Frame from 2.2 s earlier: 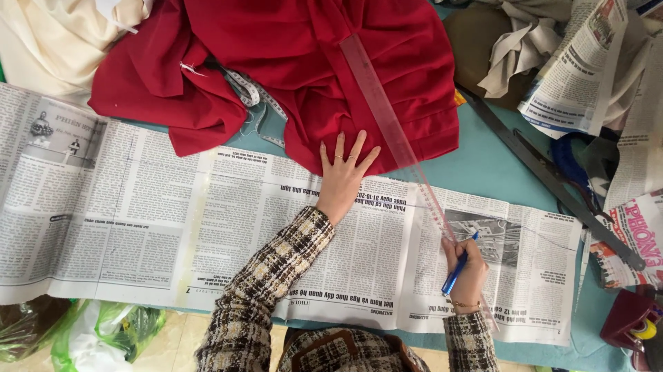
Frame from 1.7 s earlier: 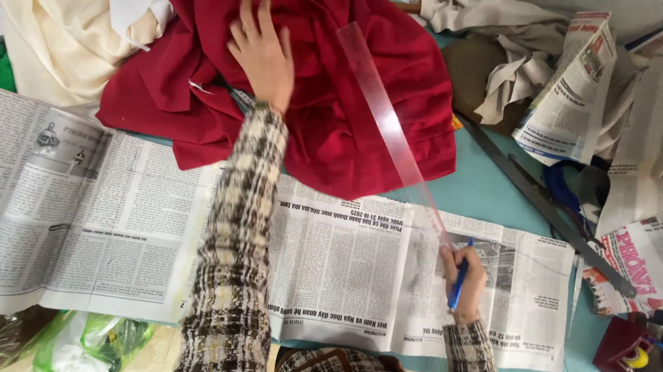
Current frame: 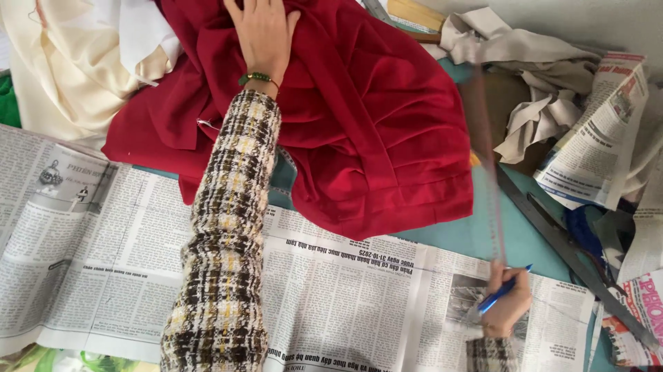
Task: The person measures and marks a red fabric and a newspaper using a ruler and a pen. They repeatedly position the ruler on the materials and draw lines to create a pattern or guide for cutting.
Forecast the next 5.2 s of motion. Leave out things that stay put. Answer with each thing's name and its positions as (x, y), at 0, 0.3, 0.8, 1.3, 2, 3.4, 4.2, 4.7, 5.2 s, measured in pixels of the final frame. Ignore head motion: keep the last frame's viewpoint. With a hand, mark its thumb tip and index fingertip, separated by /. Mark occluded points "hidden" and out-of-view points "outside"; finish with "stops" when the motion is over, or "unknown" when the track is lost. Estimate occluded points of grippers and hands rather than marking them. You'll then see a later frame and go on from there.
clear pink ruler: (489, 181) (508, 198) (508, 198) (508, 198) (508, 198) (508, 198) (508, 198) (470, 244) (479, 243)
blue pen: (500, 292) (447, 272) (487, 294) (460, 276) (421, 255) (416, 241) (500, 284) (544, 340) (598, 363)
red fabric garment: (306, 114) (312, 110) (332, 110) (341, 129) (334, 132) (333, 126) (327, 135) stops
left hand: (298, 14)/outside (287, 6)/outside outside (335, 98)/(327, 66) (333, 127)/(314, 119) (363, 141)/(368, 121) (360, 141)/(365, 119) (357, 142)/(360, 118) (350, 141)/(366, 128)
right hand: (498, 260)/(502, 282) (458, 246)/(450, 243) (474, 252)/(486, 278) (451, 251)/(459, 268) (404, 240)/(419, 240) (399, 233)/(417, 230) (488, 272)/(506, 279) (528, 310)/(540, 325) (571, 328)/(601, 360)

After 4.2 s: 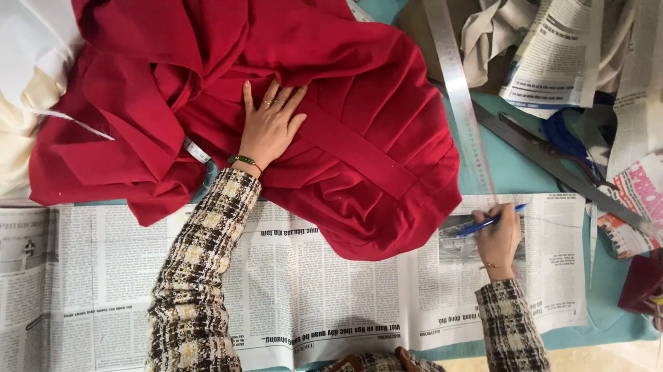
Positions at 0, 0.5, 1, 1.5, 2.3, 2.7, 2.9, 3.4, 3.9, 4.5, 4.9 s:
clear pink ruler: (466, 129) (439, 200) (448, 196) (454, 197) (455, 200) (454, 200) (454, 199) (452, 200) stops
blue pen: (489, 221) (538, 269) (594, 278) (604, 285) (598, 284) (594, 285) (597, 287) (596, 283) (590, 283) (584, 281) (584, 281)
left hand: (306, 115)/(305, 88) (304, 117)/(299, 89) (296, 119)/(307, 99) (298, 121)/(314, 109) (295, 122)/(318, 110) (295, 120)/(314, 109) (281, 103)/(293, 84) (248, 74)/(283, 60) (271, 85)/(282, 76) (302, 140)/(311, 124) (301, 144)/(312, 127)
right hand: (475, 212)/(494, 215) (518, 243)/(533, 255) (563, 250)/(596, 275) (573, 253)/(606, 275) (566, 256)/(598, 279) (563, 259)/(596, 282) (565, 258)/(597, 281) (564, 256)/(596, 278) (560, 257)/(595, 282) (555, 256)/(588, 280) (555, 256)/(588, 278)

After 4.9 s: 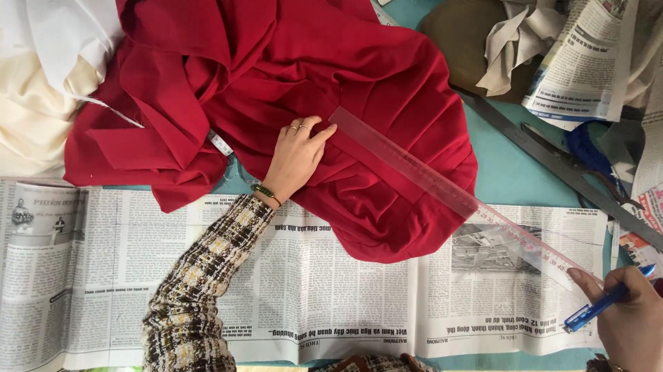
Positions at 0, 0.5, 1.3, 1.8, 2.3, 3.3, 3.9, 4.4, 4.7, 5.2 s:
clear pink ruler: (468, 207) (469, 207) (489, 229) (485, 225) (486, 223) (496, 237) (495, 235) (417, 231) (466, 284) (548, 281)
blue pen: (607, 300) (607, 300) (637, 334) (636, 330) (639, 326) (647, 348) (646, 346) (517, 368) outside outside
left hand: (322, 143)/(333, 127) (322, 141)/(333, 127) (342, 154)/(357, 144) (344, 153)/(359, 141) (345, 153)/(358, 141) (376, 170)/(382, 155) (378, 171)/(384, 157) (465, 296)/(461, 257) (488, 318)/(492, 314) (586, 248)/(570, 244)
right hand: (577, 272)/(612, 298) (576, 273)/(612, 298) (607, 302)/(639, 325) (602, 300)/(639, 324) (604, 298)/(640, 322) (615, 322)/(649, 344) (617, 319)/(648, 339) (498, 342)/(517, 354) (499, 363)/outside (565, 363)/(570, 364)

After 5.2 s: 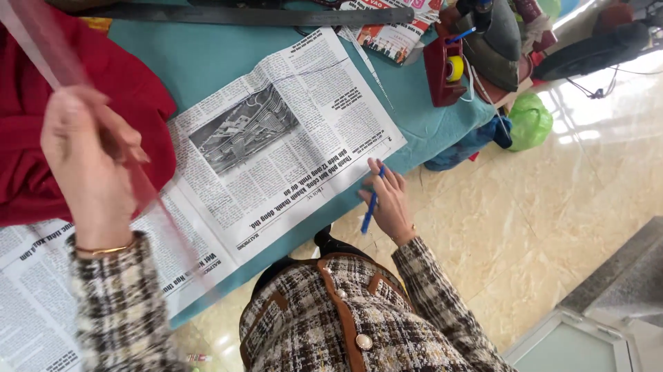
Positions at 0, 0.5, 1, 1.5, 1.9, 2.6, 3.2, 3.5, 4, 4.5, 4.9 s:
clear pink ruler: (119, 155) (267, 228) (260, 235) (262, 235) (261, 236) (260, 238) (240, 260) stops
blue pen: (373, 200) (393, 188) (394, 189) (437, 187) (412, 165) (408, 164) (422, 163) (414, 166) (401, 173) (393, 176) (390, 175)
left hand: (85, 104)/(109, 107) (286, 232)/(294, 214) (279, 238)/(287, 219) (278, 238)/(286, 218) (277, 238)/(285, 219) (278, 238)/(284, 219) (259, 252)/(266, 232) stops
right hand: (360, 191)/(367, 188) (379, 179)/(389, 178) (381, 179)/(390, 178) (422, 163)/(415, 157) (389, 156)/(393, 164) (386, 156)/(391, 163) (399, 153)/(399, 160) (393, 156)/(394, 163) (378, 165)/(381, 172) (369, 171)/(374, 177) (367, 171)/(372, 177)

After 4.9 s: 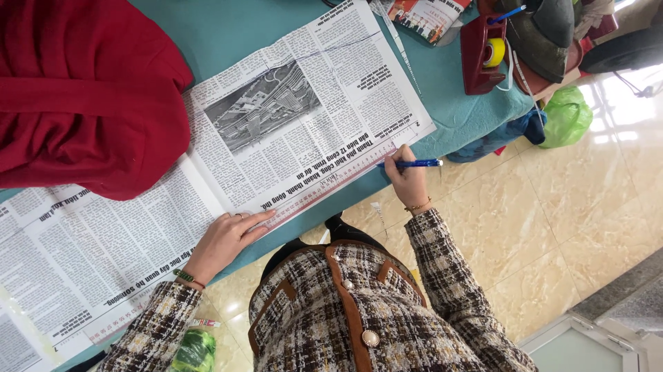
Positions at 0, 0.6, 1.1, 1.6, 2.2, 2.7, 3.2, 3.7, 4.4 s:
blue pen: (411, 163) (424, 175) (389, 183) (388, 182) (367, 194) (413, 178) (442, 155) (425, 164) (390, 189)
right hand: (386, 157)/(391, 164) (401, 163)/(402, 173) (365, 174)/(368, 181) (366, 173)/(371, 181) (341, 186)/(348, 193) (389, 164)/(389, 168) (431, 140)/(430, 143) (415, 150)/(414, 157) (372, 177)/(373, 183)

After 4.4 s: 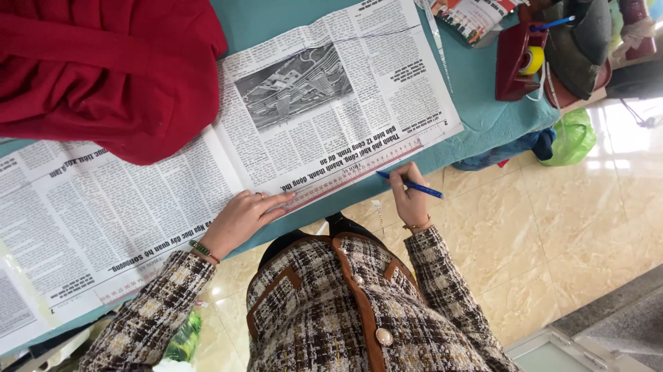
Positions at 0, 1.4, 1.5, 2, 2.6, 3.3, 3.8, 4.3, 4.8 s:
clear pink ruler: (263, 216) (182, 22) outside outside (244, 24) (238, 37) (241, 30) (339, 125) (408, 157)
blue pen: (410, 185) (280, 172) (307, 150) (339, 168) (314, 167) (311, 171) (317, 175) (391, 217) (452, 216)
red fabric garment: (107, 70) (107, 70) (107, 70) (89, 48) (85, 53) (77, 60) (85, 55) stops
left hand: (285, 212)/(293, 198) (187, 99)/(175, 75) (175, 105)/(161, 81) outside outside outside outside (258, 124)/(245, 88) (364, 137)/(357, 95)
right hand: (393, 172)/(393, 177) (255, 143)/(267, 154) (290, 124)/(298, 138) (324, 140)/(330, 156) (298, 143)/(311, 160) (293, 149)/(306, 164) (299, 153)/(311, 167) (380, 193)/(388, 206) (440, 195)/(449, 206)

